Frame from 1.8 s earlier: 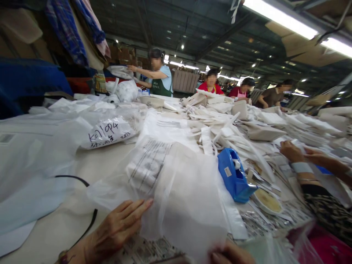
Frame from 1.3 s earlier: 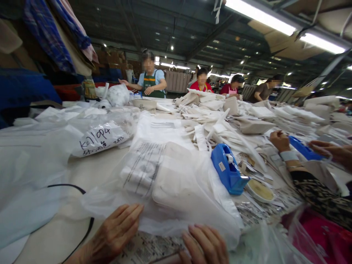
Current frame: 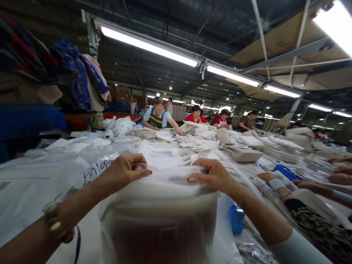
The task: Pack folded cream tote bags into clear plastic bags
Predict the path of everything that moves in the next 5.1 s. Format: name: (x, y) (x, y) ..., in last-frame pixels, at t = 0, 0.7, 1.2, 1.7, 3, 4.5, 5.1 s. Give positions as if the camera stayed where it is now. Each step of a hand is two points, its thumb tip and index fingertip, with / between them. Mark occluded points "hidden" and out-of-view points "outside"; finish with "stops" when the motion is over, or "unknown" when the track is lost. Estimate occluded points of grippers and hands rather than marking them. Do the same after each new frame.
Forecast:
clear plastic bag with printed text: (162, 213) (160, 228) (166, 215) (160, 185) (154, 215) (156, 215) (156, 213)
folded cream tote bag: (162, 224) (159, 237) (164, 227) (158, 193) (168, 211) (169, 210) (171, 208)
right hand: (188, 178)/(191, 175) (191, 182)/(201, 181) (195, 204)/(194, 187) (187, 171)/(192, 173) outside/(172, 257) (186, 189)/(186, 185) (181, 255)/outside

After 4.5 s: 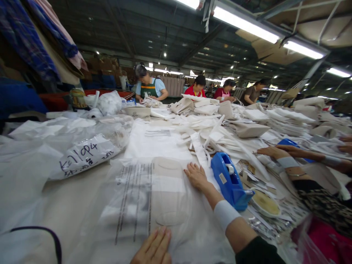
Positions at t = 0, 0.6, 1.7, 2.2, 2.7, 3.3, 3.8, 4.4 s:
clear plastic bag with printed text: (154, 202) (153, 202) (154, 196) (152, 195) (153, 195) (155, 195) (150, 195) (153, 195)
folded cream tote bag: (169, 192) (171, 194) (174, 187) (169, 190) (170, 190) (171, 190) (169, 185) (171, 187)
strip of clear tape: hidden hidden hidden hidden (250, 185) (250, 224) (164, 218) (169, 205)
left hand: (164, 255)/(168, 257) (152, 255)/(164, 248) (153, 212)/(147, 226) (149, 214)/(151, 228) unknown
right hand: (186, 170)/(186, 165) (183, 245)/(176, 252) (183, 206)/(192, 209) (244, 186)/(241, 187) (250, 182)/(247, 189) (253, 215)/(259, 225) (172, 232)/(174, 236) (176, 195)/(179, 192)

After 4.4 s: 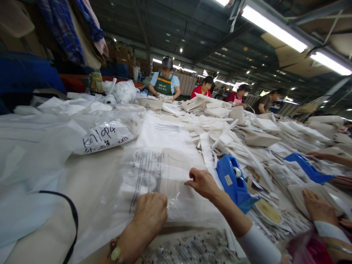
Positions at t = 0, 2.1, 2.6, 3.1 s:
clear plastic bag with printed text: (162, 183) hidden hidden (147, 182)
strip of clear tape: hidden (256, 185) (258, 212) hidden
right hand: (183, 187)/(186, 185) (260, 190)/(256, 195) (251, 210)/(254, 218) unknown

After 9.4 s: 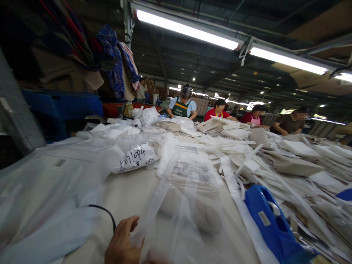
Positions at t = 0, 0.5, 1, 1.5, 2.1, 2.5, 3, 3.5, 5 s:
clear plastic bag with printed text: (187, 205) (188, 198) (186, 197) (188, 201) (187, 201) (189, 204) (189, 206) stops
folded cream tote bag: (190, 204) (190, 204) (190, 204) (190, 204) (190, 204) (190, 204) (190, 204) (187, 213) (187, 213)
left hand: (140, 227)/(139, 219) (139, 221)/(140, 214) (138, 238)/(153, 230) outside/(166, 262) (145, 244)/(160, 236) (143, 253)/(160, 238) (149, 244)/(161, 239) (152, 223)/(156, 224) (159, 206)/(170, 200)

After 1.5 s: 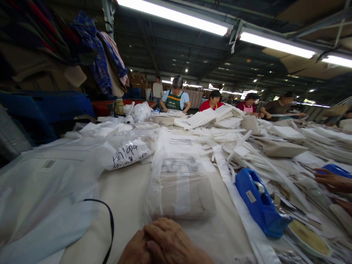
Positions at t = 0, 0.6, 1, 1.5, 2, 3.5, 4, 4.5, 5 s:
folded cream tote bag: (184, 194) (184, 194) (184, 194) (184, 194) (181, 201) (182, 201) (183, 199) (178, 194) (179, 193)
strip of clear tape: hidden hidden hidden hidden hidden hidden hidden (276, 202) (291, 231)
left hand: (154, 248)/(162, 244) (143, 231)/(156, 223) (140, 239)/(155, 225) (145, 231)/(157, 225) (147, 212)/(152, 213) (153, 197)/(164, 190) (184, 193)/(184, 179) (178, 196)/(182, 188) (179, 195)/(181, 182)
right hand: (151, 242)/(145, 235) (152, 242)/(150, 236) (161, 243)/(157, 243) (234, 224)/(214, 214) (213, 210)/(212, 224) (209, 204)/(211, 212) (214, 202)/(216, 213) (279, 197)/(279, 209) (292, 234)/(289, 245)

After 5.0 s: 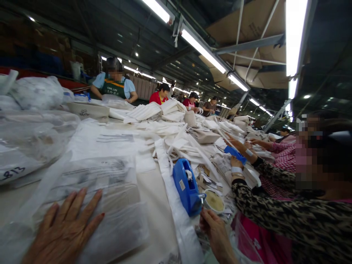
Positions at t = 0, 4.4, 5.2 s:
clear plastic bag with printed text: (93, 207) (68, 225) (77, 217)
folded cream tote bag: (96, 214) (59, 236) (72, 228)
left hand: (90, 219)/(99, 198) outside outside
right hand: (202, 209)/(202, 217) outside (72, 213)/(73, 212)

